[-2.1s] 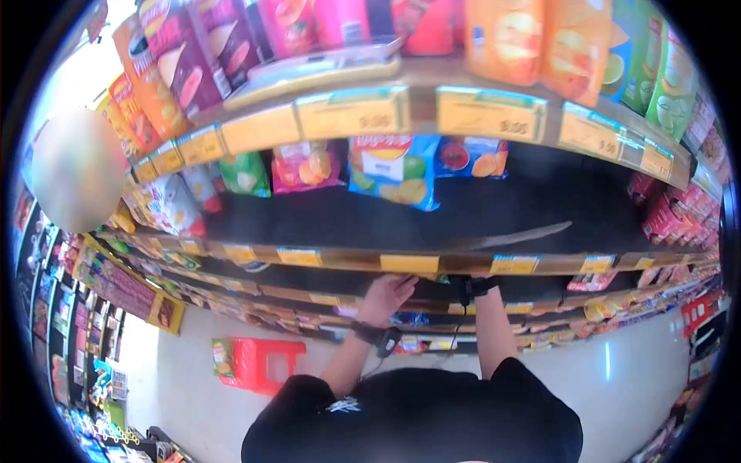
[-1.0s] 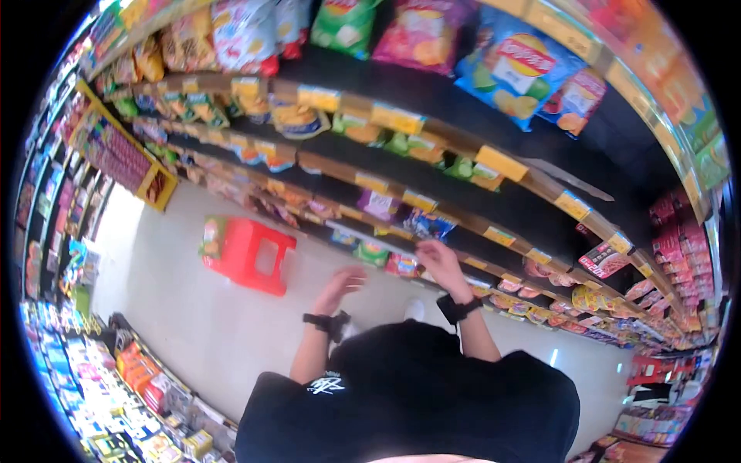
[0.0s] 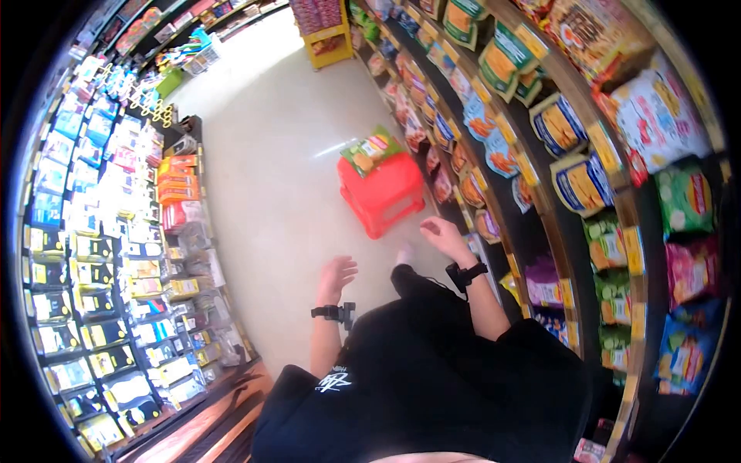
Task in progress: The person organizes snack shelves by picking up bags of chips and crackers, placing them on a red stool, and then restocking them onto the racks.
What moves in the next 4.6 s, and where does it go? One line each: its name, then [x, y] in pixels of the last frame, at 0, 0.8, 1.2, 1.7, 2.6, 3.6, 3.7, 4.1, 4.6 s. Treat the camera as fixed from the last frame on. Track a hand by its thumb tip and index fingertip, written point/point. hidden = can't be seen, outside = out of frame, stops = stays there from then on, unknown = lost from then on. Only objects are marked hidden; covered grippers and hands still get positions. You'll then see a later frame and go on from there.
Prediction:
green Lay's chip bag: [372, 149] [372, 149] [371, 155] [369, 174] [455, 375] [607, 311] [604, 309] [604, 315] [609, 314]
left hand: [340, 257]/[348, 254] [349, 157]/[343, 156] [350, 162]/[346, 160] [343, 168]/[349, 165] [441, 338]/[455, 331] [594, 292]/[600, 279] [593, 289]/[601, 279] [593, 292]/[601, 282] [583, 302]/[605, 280]
right hand: [422, 226]/[422, 221] [404, 157]/[409, 153] [395, 158]/[403, 156] [396, 192]/[398, 193] [456, 416]/[455, 410] [626, 342]/[629, 339] [628, 339]/[632, 336] [619, 342]/[622, 340] [587, 354]/[592, 352]

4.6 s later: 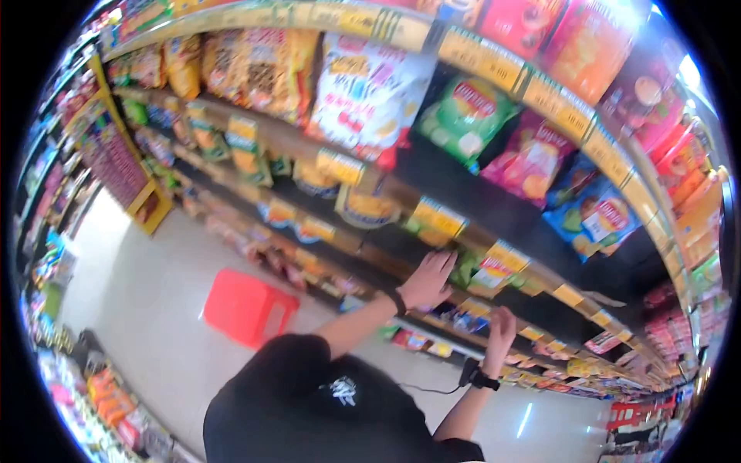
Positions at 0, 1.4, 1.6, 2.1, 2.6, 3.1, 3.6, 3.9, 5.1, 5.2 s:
tan and blue cracker pouch: [368, 206] [368, 206] [368, 206] [368, 206] [368, 206] [368, 206] [368, 206] [363, 216] [195, 289] [194, 288]
left hand: [448, 286]/[451, 253] [257, 378]/[260, 377] [238, 375]/[244, 375] [205, 386]/[210, 384] [213, 400]/[217, 400] [217, 356]/[219, 355] [329, 219]/[328, 205] [339, 196]/[338, 191] [190, 305]/[189, 303] [188, 305]/[187, 303]
right hand: [496, 314]/[501, 307] [395, 280]/[400, 270] [392, 264]/[397, 257] [380, 262]/[405, 253] [380, 262]/[408, 252] [384, 268]/[397, 260] [390, 217]/[398, 215] [383, 212]/[390, 204] [199, 284]/[198, 282] [198, 284]/[198, 283]

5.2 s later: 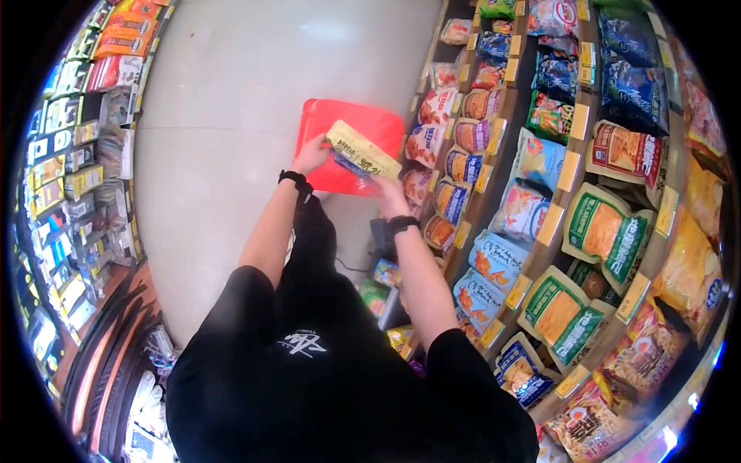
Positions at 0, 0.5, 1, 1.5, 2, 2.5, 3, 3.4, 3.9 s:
tan and blue cracker pouch: [523, 370] [523, 370] [523, 370] [506, 379] [506, 400] [437, 292] [349, 202] [337, 192] [349, 231]
left hand: [331, 145]/[332, 135] [352, 207]/[351, 207] [504, 350]/[511, 346] [525, 374]/[534, 368] [502, 396]/[509, 382] [408, 297]/[416, 271] [325, 209]/[326, 191] [315, 196]/[312, 177] [323, 219]/[330, 213]
right hand: [374, 171]/[374, 162] [453, 266]/[453, 258] [511, 394]/[513, 392] [505, 389]/[503, 386] [489, 411]/[495, 404] [438, 308]/[446, 291] [371, 219]/[371, 211] [366, 209]/[368, 194] [391, 254]/[392, 248]

